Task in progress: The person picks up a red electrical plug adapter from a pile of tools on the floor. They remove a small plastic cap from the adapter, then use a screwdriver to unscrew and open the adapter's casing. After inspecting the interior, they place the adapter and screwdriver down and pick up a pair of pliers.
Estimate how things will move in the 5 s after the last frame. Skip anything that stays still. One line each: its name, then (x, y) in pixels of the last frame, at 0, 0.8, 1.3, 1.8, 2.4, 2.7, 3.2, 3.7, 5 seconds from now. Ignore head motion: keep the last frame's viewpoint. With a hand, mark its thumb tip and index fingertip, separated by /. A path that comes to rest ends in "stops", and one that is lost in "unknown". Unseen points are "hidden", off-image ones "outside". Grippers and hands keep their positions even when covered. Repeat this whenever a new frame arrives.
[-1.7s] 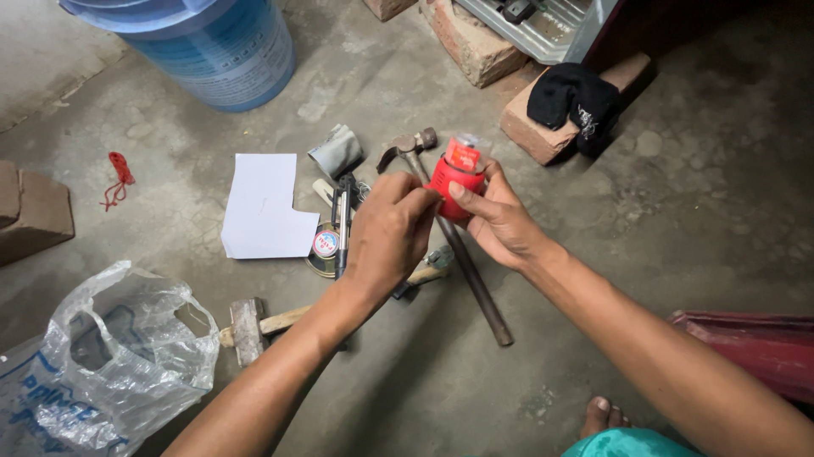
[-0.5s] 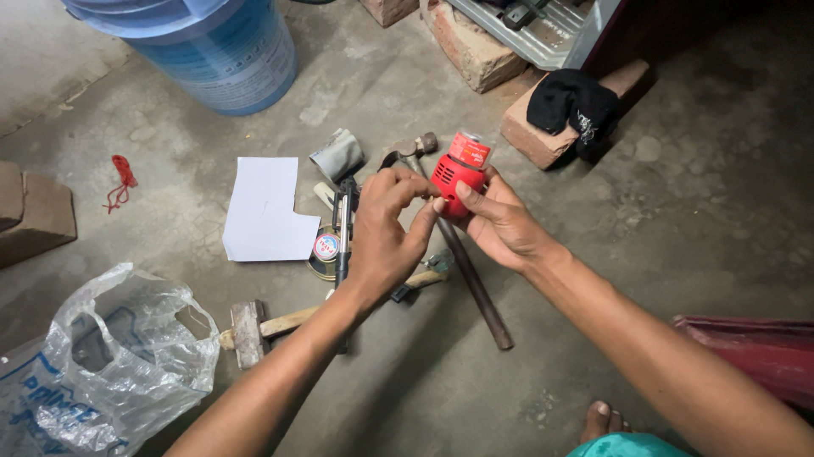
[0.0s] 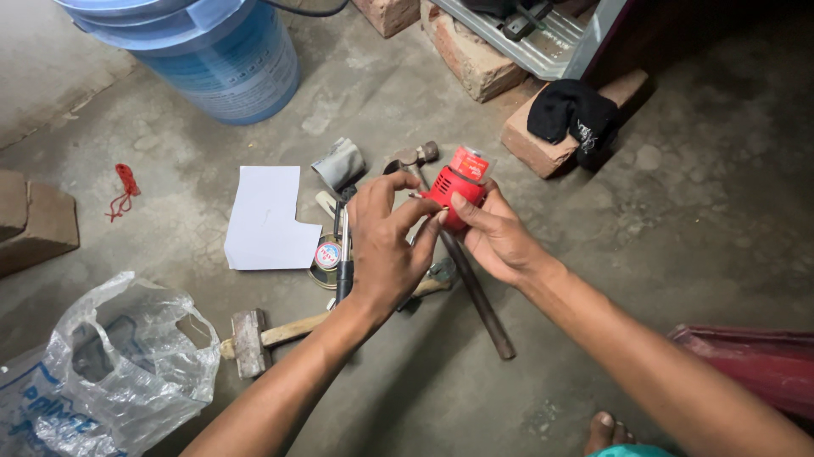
red plug-in adapter: (454, 197) (453, 205) (455, 201) (458, 198) (447, 207) (446, 211) (441, 212) (448, 214) (458, 209)
small clear refill bottle with red label: (469, 164) (460, 168) (463, 165) (468, 163) (446, 169) (451, 174) (449, 173) (454, 182) (419, 209)
small thin metal bit: (417, 196) (423, 199) (434, 208) (438, 208) (425, 201) (424, 209) (412, 210) (422, 224) hidden
left hand: (442, 219)/(434, 207) (434, 209)/(428, 205) (426, 213)/(426, 203) (428, 216)/(432, 206) (422, 208)/(424, 195) (422, 216)/(423, 202) (410, 194)/(410, 213) (420, 207)/(413, 201) (432, 204)/(419, 193)
right hand: (460, 195)/(459, 173) (460, 204)/(450, 181) (462, 205)/(459, 166) (463, 204)/(460, 158) (446, 202)/(442, 182) (446, 198)/(444, 185) (445, 221)/(435, 182) (445, 220)/(447, 179) (444, 233)/(457, 181)

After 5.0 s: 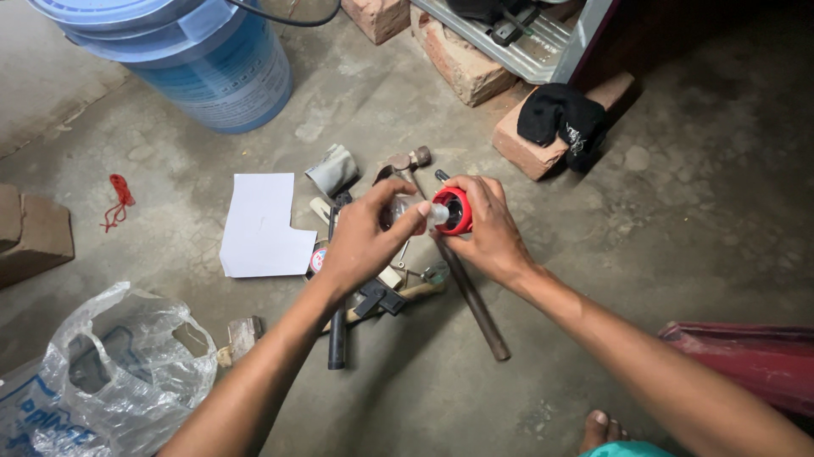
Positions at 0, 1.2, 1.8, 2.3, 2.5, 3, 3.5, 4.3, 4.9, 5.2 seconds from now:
red plug-in adapter: (452, 211) (453, 210) (459, 212) (466, 204) (468, 204) (482, 207) (489, 204) stops
small clear refill bottle with red label: (412, 212) (409, 210) (405, 206) (402, 211) (411, 217) (416, 214) (430, 212) (455, 213) stops
left hand: (425, 207)/(412, 196) (386, 191)/(412, 189) (381, 191)/(400, 180) (384, 198)/(405, 194) (393, 196)/(409, 191) (393, 198)/(420, 205) (447, 229)/(431, 201) (445, 259)/(438, 239) (425, 267)/(428, 257) (393, 236)/(398, 226)
right hand: (438, 235)/(450, 183) (434, 235)/(452, 182) (434, 239)/(465, 188) (444, 229)/(469, 181) (449, 230)/(468, 183) (464, 227)/(488, 188) (470, 222)/(498, 184) (474, 222)/(504, 186) stops

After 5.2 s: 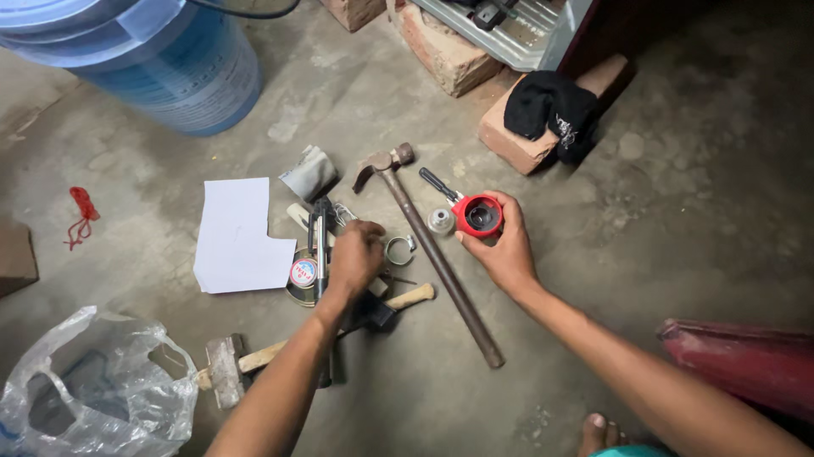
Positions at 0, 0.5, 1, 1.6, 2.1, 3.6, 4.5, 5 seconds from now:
small clear refill bottle with red label: (441, 221) (441, 221) (441, 221) (440, 217) (432, 228) (379, 235) stops
small thin metal bit: hidden hidden hidden hidden hidden hidden (419, 249) (449, 239)
left hand: (377, 245)/(383, 233) (389, 246)/(394, 240) (412, 248)/(411, 217) (446, 235)/(427, 205) (432, 242)/(435, 209) (391, 287)/(387, 280) (413, 244)/(417, 234) (447, 252)/(446, 240)
right hand: (460, 234)/(488, 195) (457, 234)/(487, 193) (460, 235)/(488, 196) (466, 236)/(495, 195) (454, 243)/(483, 193) (490, 217)/(474, 210) (505, 203)/(458, 219) (494, 206)/(459, 211)

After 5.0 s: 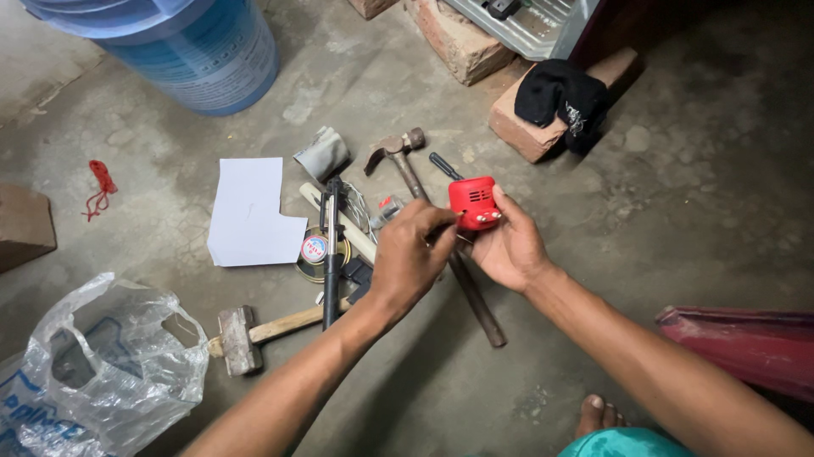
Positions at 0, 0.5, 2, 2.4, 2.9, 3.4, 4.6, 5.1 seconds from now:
red plug-in adapter: (474, 203) (469, 203) (461, 202) (460, 215) (469, 212) (473, 209) (518, 161) (501, 134)
black-handled screwdriver: (450, 170) (450, 170) (450, 170) (450, 170) (450, 170) (450, 170) (461, 175) (417, 118)
small thin metal bit: (458, 216) (452, 214) (417, 232) (437, 236) hidden hidden hidden hidden
left hand: (455, 229)/(454, 217) (447, 232)/(447, 220) (441, 216)/(434, 212) (434, 232)/(437, 241) (381, 231)/(383, 231) (333, 245)/(319, 238) (456, 181)/(460, 179) (413, 144)/(412, 128)
right hand: (502, 187)/(467, 192) (494, 190)/(473, 186) (490, 187)/(459, 185) (479, 210)/(465, 190) (490, 202)/(476, 190) (496, 200)/(484, 194) (548, 149)/(517, 147) (539, 124)/(500, 111)

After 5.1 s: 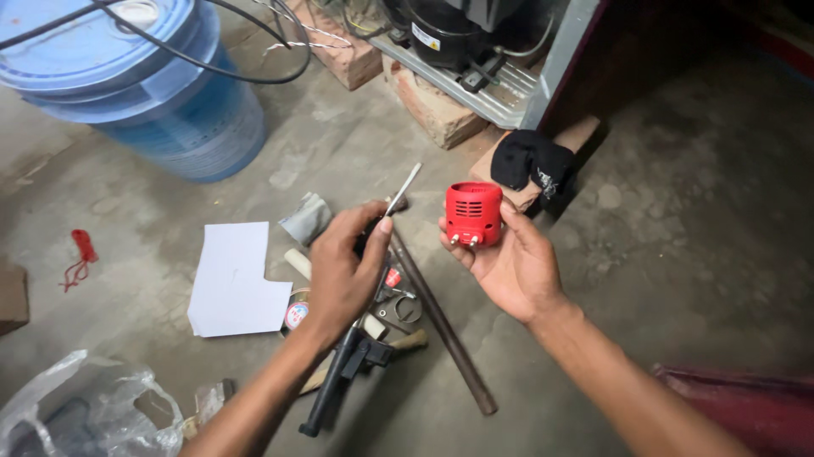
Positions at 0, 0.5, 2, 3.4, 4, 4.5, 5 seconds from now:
red plug-in adapter: (473, 213) (464, 224) (465, 258) (459, 250) (478, 240) (469, 234) (453, 223)
black-handled screwdriver: (388, 213) (236, 439) (286, 445) (310, 378) (345, 360) (324, 358) (377, 298)
left hand: (388, 226)/(387, 211) (356, 343)/(374, 291) (384, 324)/(388, 295) (381, 304)/(382, 287) (396, 298)/(418, 300) (399, 316)/(386, 293) (393, 272)/(394, 293)
right hand: (508, 206)/(472, 190) (515, 203)/(446, 203) (524, 199)/(455, 204) (527, 247)/(453, 207) (513, 201)/(458, 203) (499, 199)/(453, 205) (477, 187)/(440, 195)

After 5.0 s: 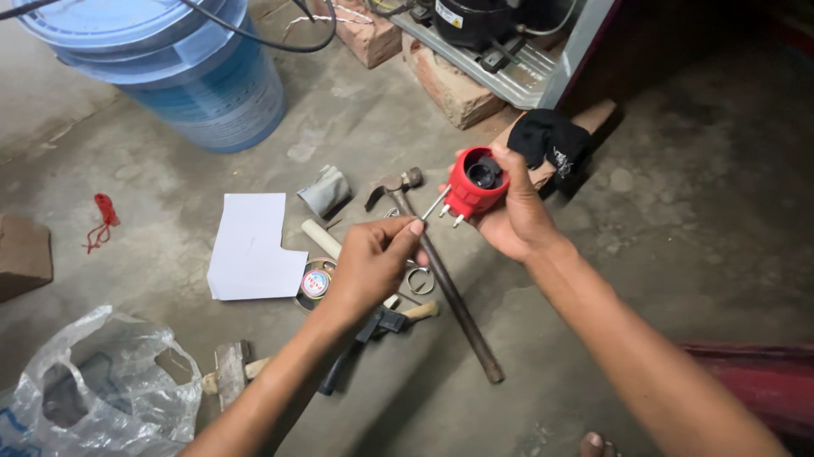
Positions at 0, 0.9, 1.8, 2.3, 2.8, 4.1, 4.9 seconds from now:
red plug-in adapter: (477, 183) (466, 162) (538, 8) (547, 89) (535, 115) (533, 129) (534, 143)
black-handled screwdriver: (422, 220) (417, 195) (431, 60) (458, 165) (462, 171) (468, 189) (469, 188)
left hand: (419, 227)/(419, 249) (417, 220)/(406, 206) (419, 91)/(404, 59) (438, 183)/(456, 191) (456, 203)/(442, 174) (456, 198)/(468, 215) (457, 192)/(458, 198)
right hand: (503, 148)/(465, 158) (498, 120)/(460, 138) outside (619, 9)/(539, 38) (594, 47)/(530, 65) (606, 65)/(532, 80) (573, 93)/(537, 96)

